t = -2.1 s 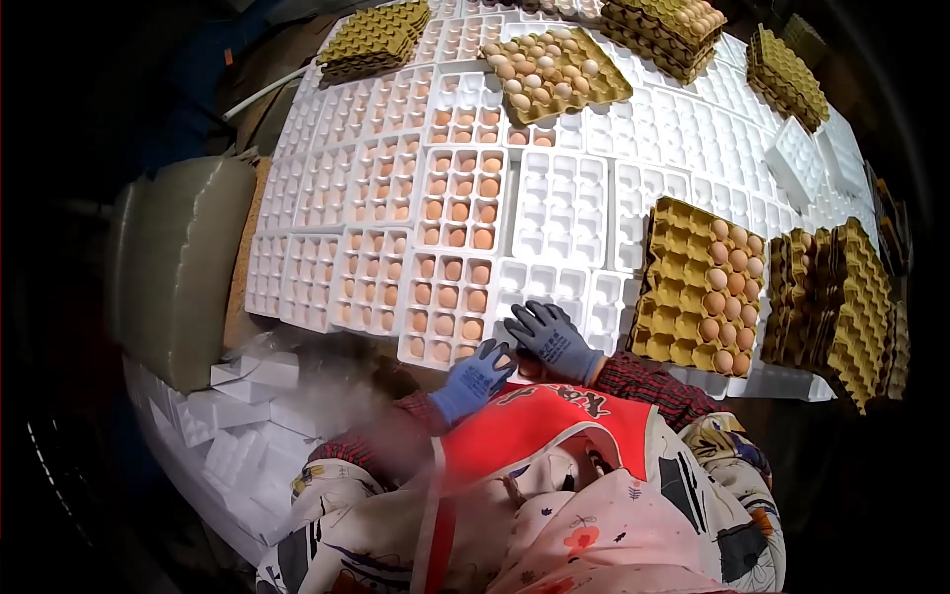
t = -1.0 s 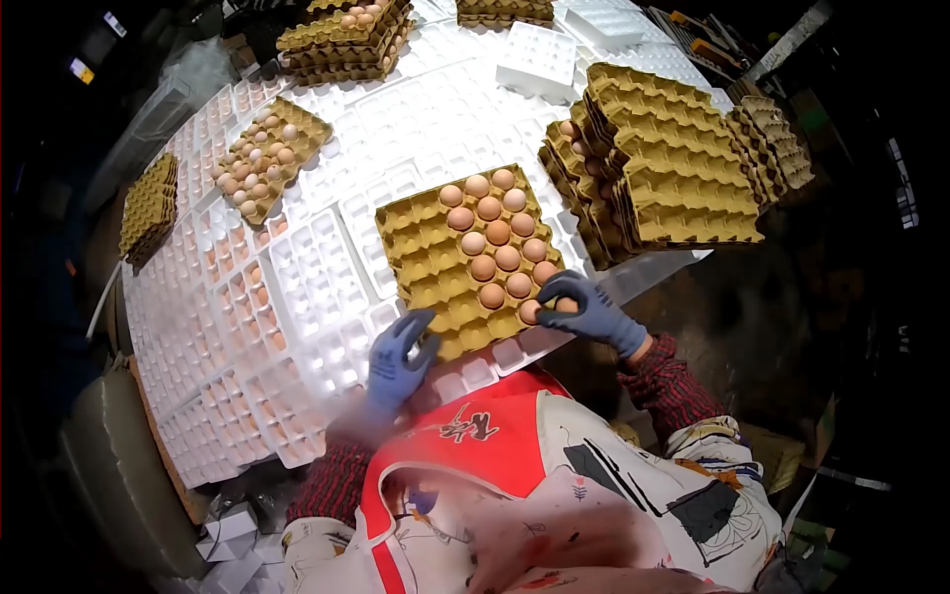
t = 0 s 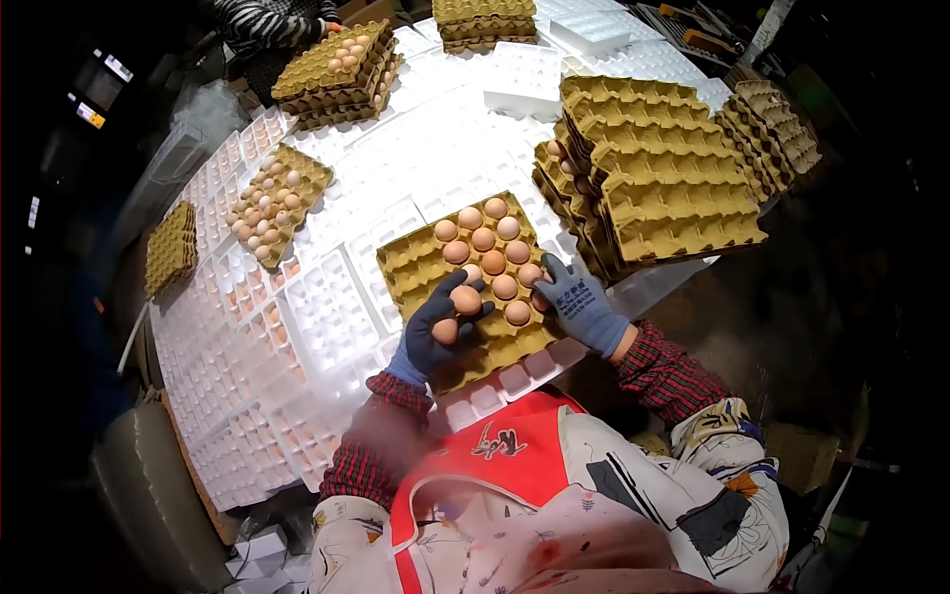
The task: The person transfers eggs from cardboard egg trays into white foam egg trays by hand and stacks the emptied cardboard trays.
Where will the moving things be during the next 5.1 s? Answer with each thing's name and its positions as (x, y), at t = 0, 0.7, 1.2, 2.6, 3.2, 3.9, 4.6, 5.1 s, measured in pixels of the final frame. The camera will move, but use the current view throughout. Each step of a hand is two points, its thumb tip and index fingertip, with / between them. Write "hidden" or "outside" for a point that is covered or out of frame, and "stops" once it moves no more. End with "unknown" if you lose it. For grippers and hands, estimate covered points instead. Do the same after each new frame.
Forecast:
handful of brown eggs: (543, 288) (391, 373) (363, 416) hidden hidden hidden hidden hidden
handful of brown eggs: (456, 315) (362, 395) (334, 428) hidden hidden hidden hidden hidden
handful of brown eggs: hidden hidden (465, 276) (447, 257) (365, 311) (312, 357) hidden hidden
handful of brown eggs: hidden hidden (495, 289) (520, 245) (424, 281) (329, 334) hidden hidden
handful of brown eggs: hidden hidden hidden hidden (453, 224) (453, 224) (427, 220) (423, 225)
handful of brown eggs: hidden hidden hidden hidden (492, 217) (492, 217) (517, 198) (497, 194)
left hand: (457, 309)/(469, 277) (376, 397)/(357, 388) (324, 408)/(314, 391) (452, 253)/(448, 233) (378, 313)/(360, 303) (305, 324)/(295, 305) (437, 223)/(430, 207) (419, 220)/(425, 202)
right hand: (548, 298)/(540, 284) (405, 385)/(386, 353) (333, 395)/(320, 370) (519, 251)/(512, 231) (429, 290)/(418, 267) (327, 345)/(324, 315) (525, 191)/(518, 188) (494, 200)/(491, 175)

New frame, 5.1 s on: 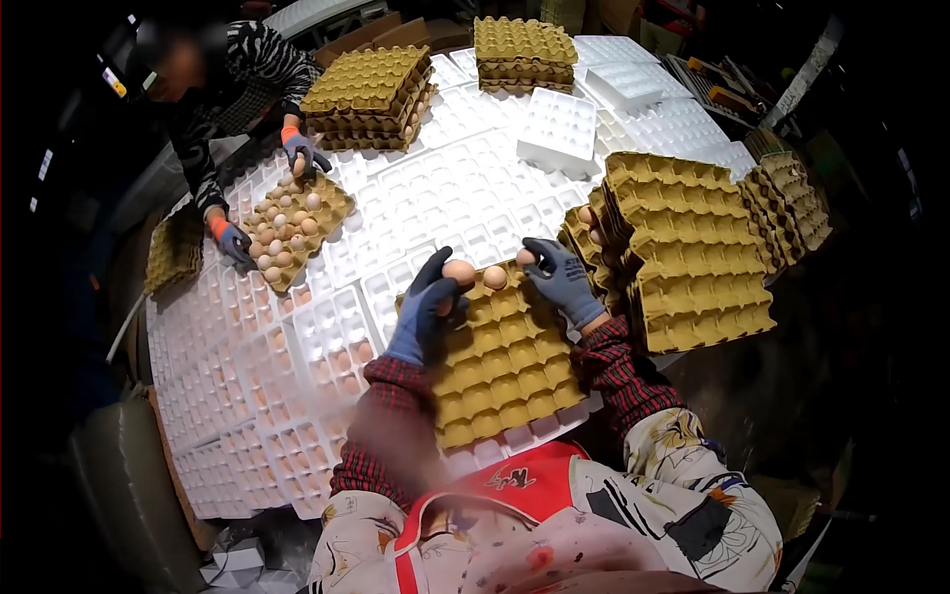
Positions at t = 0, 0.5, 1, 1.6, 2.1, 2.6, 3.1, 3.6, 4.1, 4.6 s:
yellow cardboard egg tray: (491, 356) (491, 356) (491, 356) (489, 345) (737, 196) (689, 247) stops
handful of brown eggs: (453, 285) (425, 274) (311, 342) (332, 324) hidden hidden hidden hidden hidden hidden
handful of brown eggs: (528, 260) (490, 285) (343, 320) hidden hidden hidden hidden hidden hidden hidden
handful of brown eggs: hidden hidden hidden hidden hidden (440, 402) (445, 424) (407, 405) (417, 388) (288, 283)
handful of brown eggs: hidden hidden hidden hidden hidden (507, 402) (492, 405) (486, 371) (466, 362) (347, 310)
left hand: (451, 282)/(456, 260) (444, 288)/(423, 266) (325, 346)/(317, 327) (350, 350)/(341, 324) (451, 441)/(441, 403) (454, 434)/(449, 411) (463, 425)/(457, 408) (406, 417)/(408, 391) (425, 402)/(414, 380) (302, 278)/(301, 268)
right hand: (525, 265)/(524, 239) (501, 267)/(471, 266) (326, 314)/(331, 297) (554, 343)/(574, 332) (795, 242)/(793, 235) (784, 230)/(797, 203) (495, 415)/(491, 397) (484, 381)/(473, 356) (470, 392)/(461, 381) (342, 326)/(344, 301)

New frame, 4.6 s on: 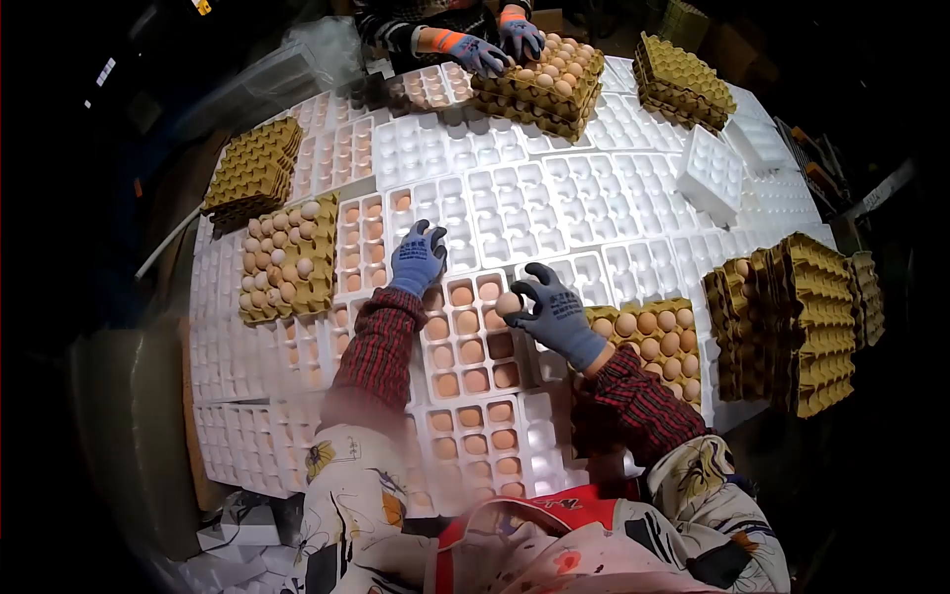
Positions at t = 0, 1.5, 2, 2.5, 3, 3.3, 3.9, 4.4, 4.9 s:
yellow cardboard egg tray: (641, 364) (641, 364) (641, 364) (641, 364) (641, 364) (641, 364) (632, 374) (624, 374) (623, 373)
handful of brown eggs: hidden (590, 384) (605, 387) (578, 350) (491, 233) (525, 240) stops
handful of brown eggs: hidden (680, 358) (666, 346) (616, 325) (540, 228) (564, 218) stops
left hand: (444, 245)/(441, 233) (597, 390)/(591, 361) (610, 395)/(608, 359) (584, 368)/(577, 343) (506, 258)/(507, 240) (534, 197)/(534, 182) (589, 346)/(577, 312) (616, 177)/(593, 152) (561, 363)/(530, 333)
right hand: (511, 318)/(516, 289) (682, 366)/(676, 349) (672, 335)/(653, 324) (616, 339)/(618, 316) (535, 231)/(529, 215) (559, 209)/(567, 186) (690, 356)/(701, 339) (685, 357)/(700, 340) (690, 370)/(697, 352)

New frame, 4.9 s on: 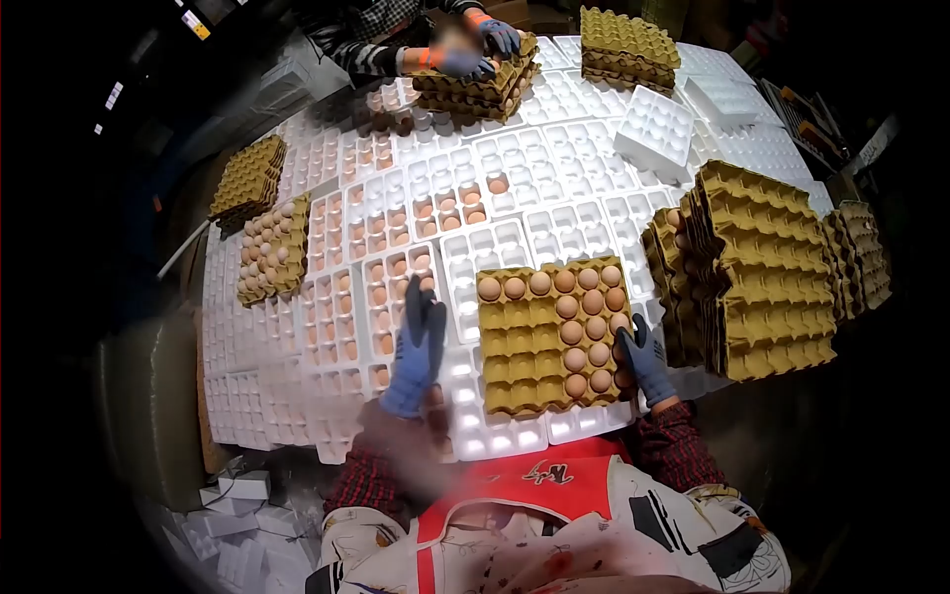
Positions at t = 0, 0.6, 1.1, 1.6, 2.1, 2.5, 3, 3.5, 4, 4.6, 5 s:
yellow cardboard egg tray: (555, 336) (436, 358) (373, 367) stops
handful of brown eggs: hidden hidden (366, 414) (386, 408) (376, 405) (366, 386) (435, 441) (472, 429) hidden hidden hidden
handful of brown eggs: hidden hidden (404, 404) (419, 407) (418, 382) (404, 365) (507, 444) (510, 427) hidden hidden hidden
handful of brown eggs: hidden hidden hidden hidden hidden hidden hidden (370, 368) (371, 359) (357, 349) (345, 340)
handful of brown eggs: hidden hidden hidden hidden hidden hidden hidden (411, 356) (408, 348) (397, 334) (397, 308)
left hand: (437, 309)/(417, 286) (382, 389)/(362, 371) (361, 408)/(356, 389) (411, 421)/(403, 398) (390, 425)/(387, 409) (375, 407)/(370, 382) (441, 461)/(444, 435) (489, 424)/(492, 404) (399, 374)/(394, 351) (374, 381)/(370, 364) (361, 351)/(353, 329)
right hand: (620, 330)/(637, 313) (484, 348)/(499, 330) (382, 113)/(377, 73) (425, 421)/(425, 396) (423, 389)/(420, 379) (404, 389)/(403, 376) (506, 456)/(519, 435) (507, 408)/(505, 384) (414, 366)/(407, 354) (405, 342)/(401, 321) (403, 311)/(400, 301)

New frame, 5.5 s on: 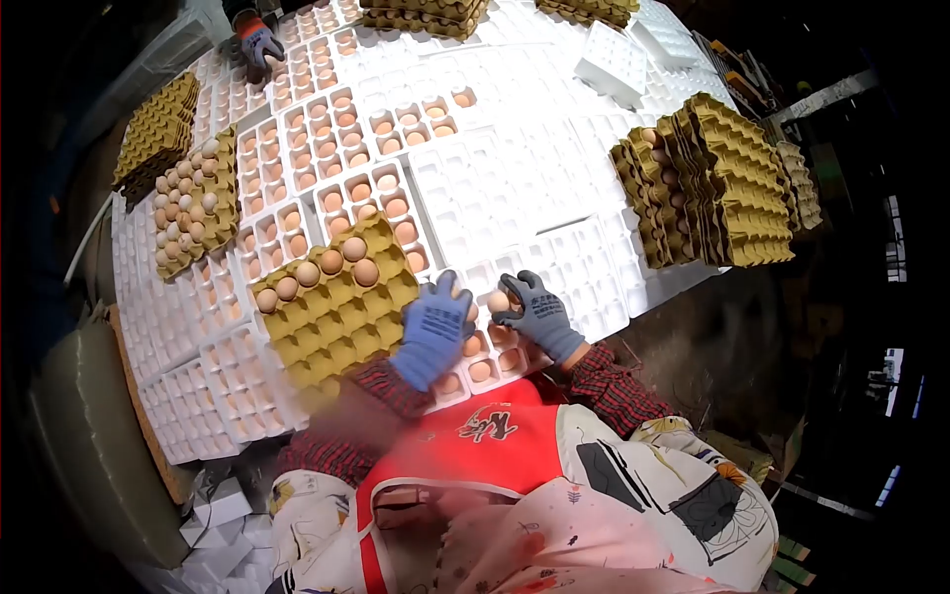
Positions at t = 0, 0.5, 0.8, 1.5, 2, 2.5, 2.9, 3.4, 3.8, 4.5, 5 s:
yellow cardboard egg tray: (340, 309) (340, 309) (340, 309) (340, 309) (340, 309) (340, 309) (340, 309) (374, 302) (464, 239) (774, 206) (752, 169)
stack of empty cardboard egg trays: (726, 187) (726, 187) (726, 187) (726, 187) (726, 187) (726, 187) (726, 187) (726, 187) (726, 187) (726, 187) (741, 170)
handful of brown eggs: (465, 307) (487, 301) hidden hidden hidden hidden hidden hidden hidden hidden hidden
handful of brown eggs: (500, 301) (516, 280) hidden hidden hidden hidden hidden hidden hidden hidden hidden
handful of brown eggs: (276, 294) (276, 294) (276, 294) (277, 284) (263, 299) (436, 246) (446, 222) (449, 203) hidden hidden hidden
handful of brown eggs: (359, 260) (359, 260) (354, 258) (342, 253) (330, 247) (495, 230) (486, 219) (488, 221) hidden hidden hidden
left hand: (466, 324)/(461, 305) (496, 265)/(495, 237) (383, 273)/(374, 252) (314, 280)/(307, 249) (274, 312)/(265, 291) (446, 265)/(436, 240) (458, 219)/(463, 208) (323, 260)/(292, 240) (338, 301)/(310, 252) (728, 101)/(709, 74) (728, 232)/(688, 189)
right hand: (498, 316)/(506, 280) (526, 258)/(525, 233) (412, 263)/(410, 232) (348, 258)/(340, 238) (330, 270)/(328, 253) (490, 239)/(500, 222) (476, 189)/(481, 173) (421, 317)/(425, 269) (573, 258)/(588, 208) (819, 276)/(821, 266) (812, 238)/(801, 212)

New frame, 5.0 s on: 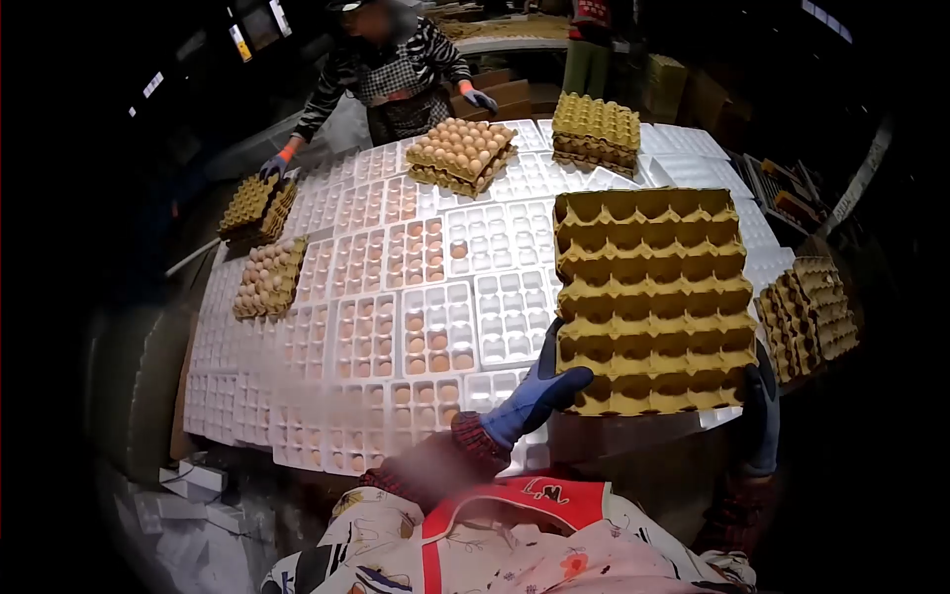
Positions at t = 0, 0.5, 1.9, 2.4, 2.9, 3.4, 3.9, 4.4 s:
yellow cardboard egg tray: (653, 300) (291, 310) (320, 329) stops
stack of empty cardboard egg trays: (653, 304) (309, 315) (327, 336) stops
handful of brown eggs: hidden (641, 376) (629, 337) (631, 315) (436, 311) (411, 283) hidden hidden
handful of brown eggs: hidden (675, 384) (702, 332) (665, 309) (504, 315) (446, 286) hidden hidden
handful of brown eggs: hidden hidden hidden hidden hidden hidden (663, 304) (701, 275)
left hand: (583, 373)/(570, 332) (306, 381)/(313, 372) (633, 351)/(633, 324) (639, 325)/(630, 300) (451, 322)/(440, 307) (422, 276)/(420, 268) (462, 321)/(459, 290) (638, 331)/(643, 311)
right hand: (751, 372)/(746, 340) (539, 437)/(525, 407) (686, 344)/(686, 316) (655, 339)/(656, 323) (516, 349)/(514, 319) (443, 290)/(446, 266) (597, 359)/(604, 336) (700, 277)/(689, 272)

